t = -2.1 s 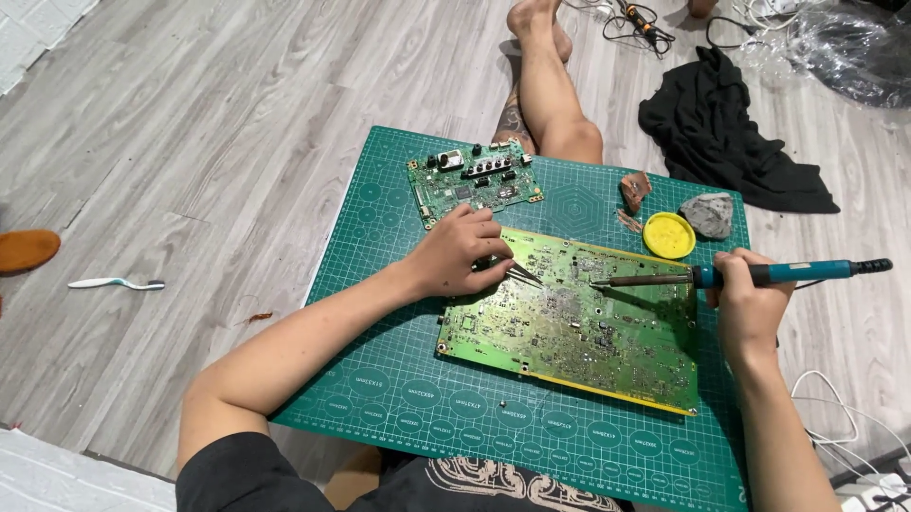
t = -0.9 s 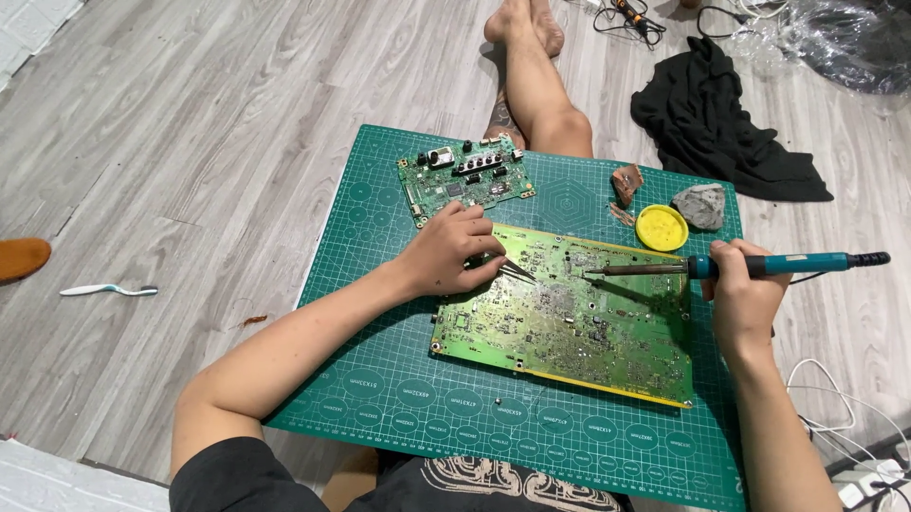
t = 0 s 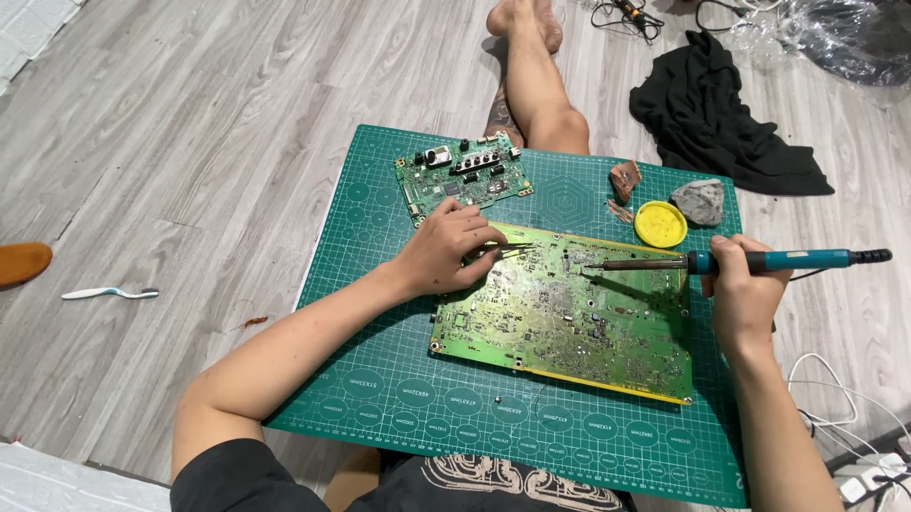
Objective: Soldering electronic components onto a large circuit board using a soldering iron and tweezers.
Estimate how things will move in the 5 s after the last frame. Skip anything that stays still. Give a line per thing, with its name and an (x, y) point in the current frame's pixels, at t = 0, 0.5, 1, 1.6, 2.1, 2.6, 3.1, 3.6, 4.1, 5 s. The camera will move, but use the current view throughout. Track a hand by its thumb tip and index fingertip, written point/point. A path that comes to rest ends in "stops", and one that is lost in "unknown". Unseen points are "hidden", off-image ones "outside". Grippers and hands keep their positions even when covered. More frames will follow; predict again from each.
teal soldering iron: (729, 262) (727, 262) (728, 264) (752, 255) (745, 257) (742, 257) (736, 260) stops
right hand: (721, 240)/(713, 273) (719, 240)/(712, 278) (720, 241)/(712, 275) (764, 234)/(750, 256) (745, 236)/(737, 262) (742, 235)/(734, 262) (730, 238)/(724, 262) (722, 239)/(718, 260) stops

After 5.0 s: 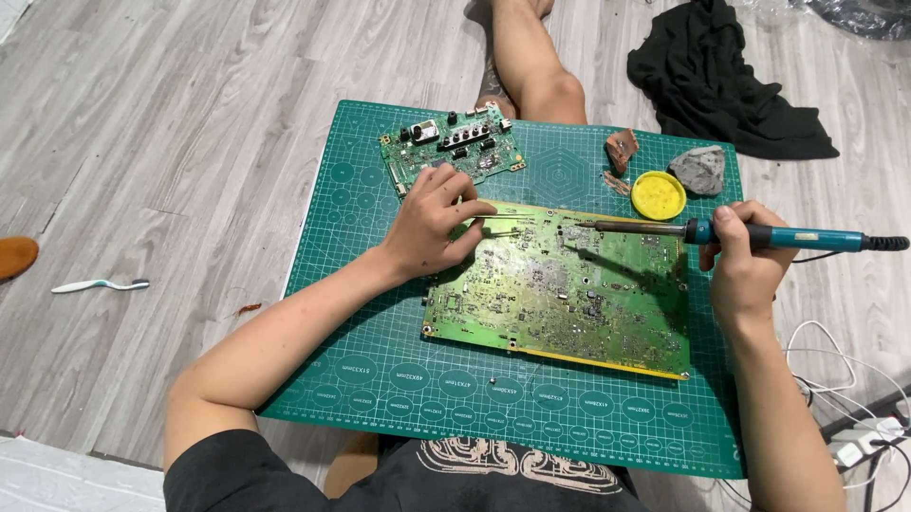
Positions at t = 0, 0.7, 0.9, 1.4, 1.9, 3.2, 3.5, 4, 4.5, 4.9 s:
teal soldering iron: (733, 233) (734, 232) (734, 232) (735, 232) (733, 232) (712, 238) stops
black tweezers: (495, 216) (498, 205) (494, 207) (487, 222) (487, 188) (488, 217) (490, 222) stops
left hand: (481, 221)/(489, 212) (485, 211)/(489, 202) (487, 213)/(487, 206) (483, 226)/(485, 221) (478, 202)/(480, 190) (477, 219)/(481, 215) stops
right hand: (720, 212)/(718, 237) (725, 210)/(721, 236) (725, 209)/(723, 234) (727, 210)/(723, 236) (725, 210)/(721, 232) (692, 218)/(694, 242) (686, 221)/(692, 245) (692, 222)/(698, 249) (694, 215)/(697, 244) (698, 221)/(701, 247)

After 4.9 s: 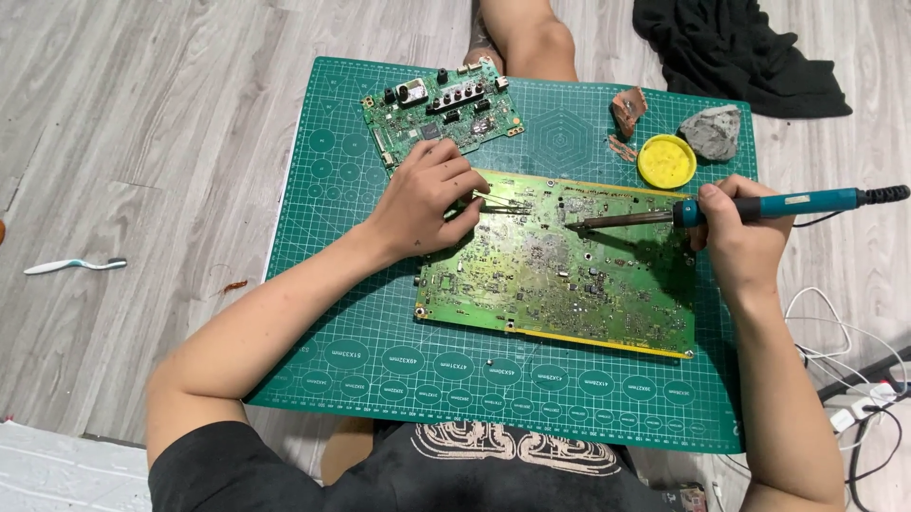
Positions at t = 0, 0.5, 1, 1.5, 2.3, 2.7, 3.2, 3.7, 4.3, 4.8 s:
teal soldering iron: (725, 210) (723, 204) (721, 206) (713, 206) (710, 209) (708, 209) (707, 209) (702, 209) (702, 202) (692, 236)
black tweezers: (491, 198) (490, 196) (493, 193) (493, 187) (480, 151) (481, 150) (484, 152) (474, 144) (480, 122) (501, 172)
left hand: (476, 199)/(480, 194) (477, 199)/(479, 194) (477, 198)/(483, 190) (478, 195)/(487, 184) (474, 176)/(470, 170) (474, 177)/(468, 174) (472, 180)/(467, 174) (468, 174)/(464, 174) (479, 135)/(493, 135) (488, 170)/(483, 156)
right hand: (707, 190)/(709, 218) (707, 179)/(705, 214) (701, 183)/(700, 216) (692, 187)/(690, 216) (688, 188)/(688, 218) (688, 188)/(688, 218) (686, 188)/(687, 216) (683, 189)/(679, 217) (680, 183)/(677, 210) (667, 221)/(672, 245)

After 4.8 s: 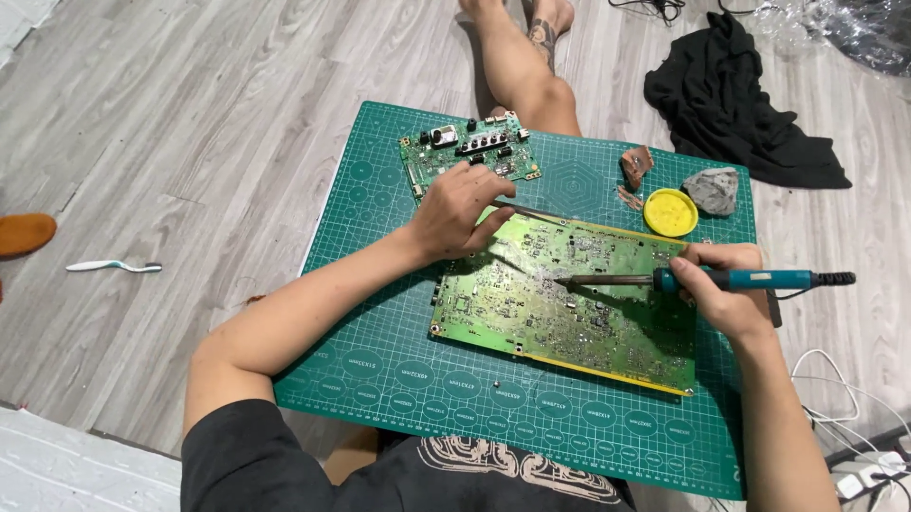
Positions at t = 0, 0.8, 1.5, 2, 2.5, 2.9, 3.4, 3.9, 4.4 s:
black tweezers: (524, 209) (511, 181) (470, 153) (508, 215) (506, 214) (506, 209) stops
left hand: (512, 206)/(508, 194) (504, 182)/(497, 183) (471, 149)/(477, 155) (486, 204)/(486, 198) (484, 207)/(484, 196) (484, 203)/(482, 196) (485, 207)/(484, 199) stops
right hand: (676, 265)/(681, 288) (677, 262)/(670, 273) (686, 248)/(669, 267) (681, 255)/(673, 265) (683, 256)/(680, 271) (684, 248)/(681, 263) (676, 251)/(674, 268) (674, 252)/(671, 270) (668, 254)/(667, 266)

